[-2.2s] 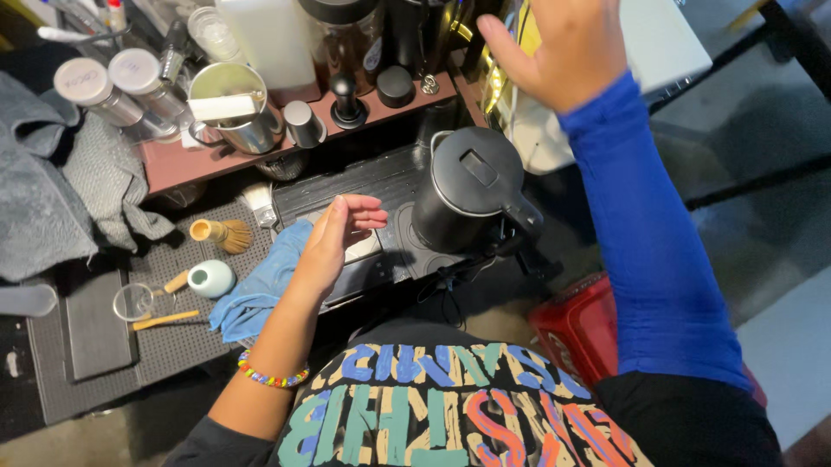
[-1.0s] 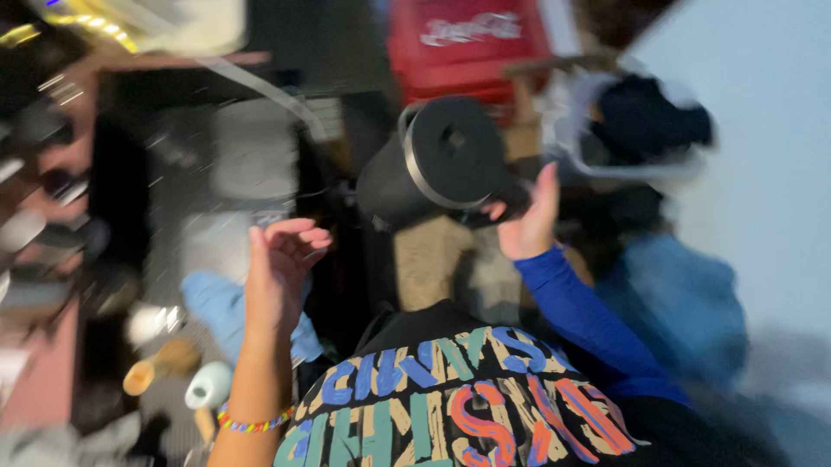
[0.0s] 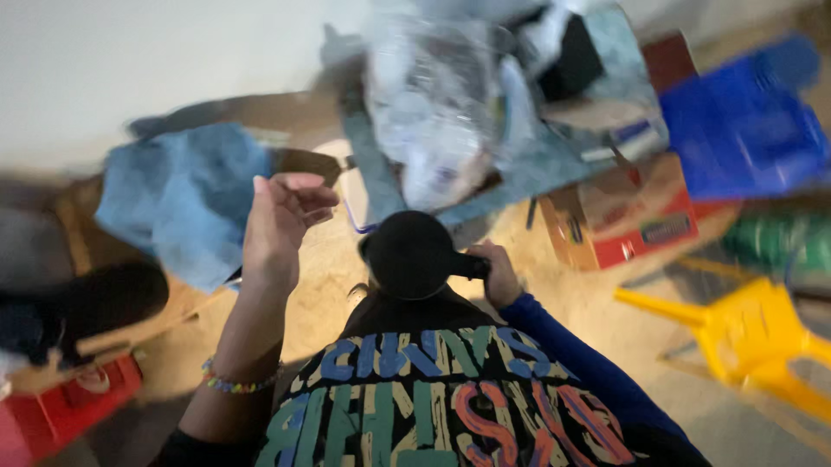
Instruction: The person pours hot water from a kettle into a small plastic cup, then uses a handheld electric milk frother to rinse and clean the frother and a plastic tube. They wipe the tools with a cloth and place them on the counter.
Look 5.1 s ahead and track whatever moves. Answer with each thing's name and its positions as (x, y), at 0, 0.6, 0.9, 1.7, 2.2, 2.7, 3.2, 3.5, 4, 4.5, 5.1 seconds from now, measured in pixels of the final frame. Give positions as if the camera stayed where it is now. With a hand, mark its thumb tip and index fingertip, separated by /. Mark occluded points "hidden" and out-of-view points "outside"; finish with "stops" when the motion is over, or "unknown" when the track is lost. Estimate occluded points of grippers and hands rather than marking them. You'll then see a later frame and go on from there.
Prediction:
black electric kettle: (410, 256) (567, 128) (542, 123) (501, 170) (501, 170) hidden hidden hidden hidden hidden hidden
left hand: (254, 183)/(314, 185) (394, 74)/(425, 92) (368, 99)/(398, 117) (338, 116)/(364, 127) (114, 394)/(97, 352) outside outside outside outside outside outside
right hand: (485, 248)/(466, 262) (627, 152)/(605, 150) (588, 135)/(588, 133) (609, 134)/(624, 80) (423, 205)/(398, 109) outside/(134, 464) outside outside outside outside outside

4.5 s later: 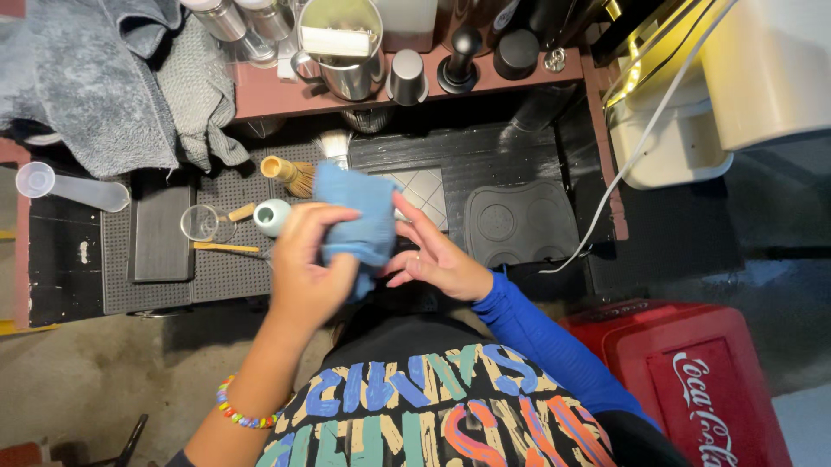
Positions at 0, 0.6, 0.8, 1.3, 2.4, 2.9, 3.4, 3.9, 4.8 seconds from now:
small blue cloth: (356, 218) (500, 173) (509, 151) (519, 141) (510, 146) stops
small square perforated rubber mat: hidden (305, 233) (305, 233) (308, 250) (281, 299) (312, 252) (323, 248) (383, 183) (353, 190)
bamboo matcha whisk: (288, 173) (288, 173) (288, 173) (288, 173) (288, 173) (288, 173) (288, 173) (288, 173) (376, 197)
left hand: (348, 251)/(357, 216) (354, 240)/(355, 224) (359, 237)/(360, 222) (311, 293)/(291, 280) (339, 315)/(332, 300) (324, 249)/(304, 229) (314, 244)/(292, 237) (351, 218)/(342, 212) (315, 187)/(283, 148)
right hand: (414, 266)/(401, 207) (483, 199)/(492, 173) (500, 158)/(503, 136) (532, 163)/(522, 139) (351, 294)/(339, 282) (378, 241)/(382, 224) (361, 235)/(378, 234) (433, 194)/(447, 201) (436, 196)/(434, 200)

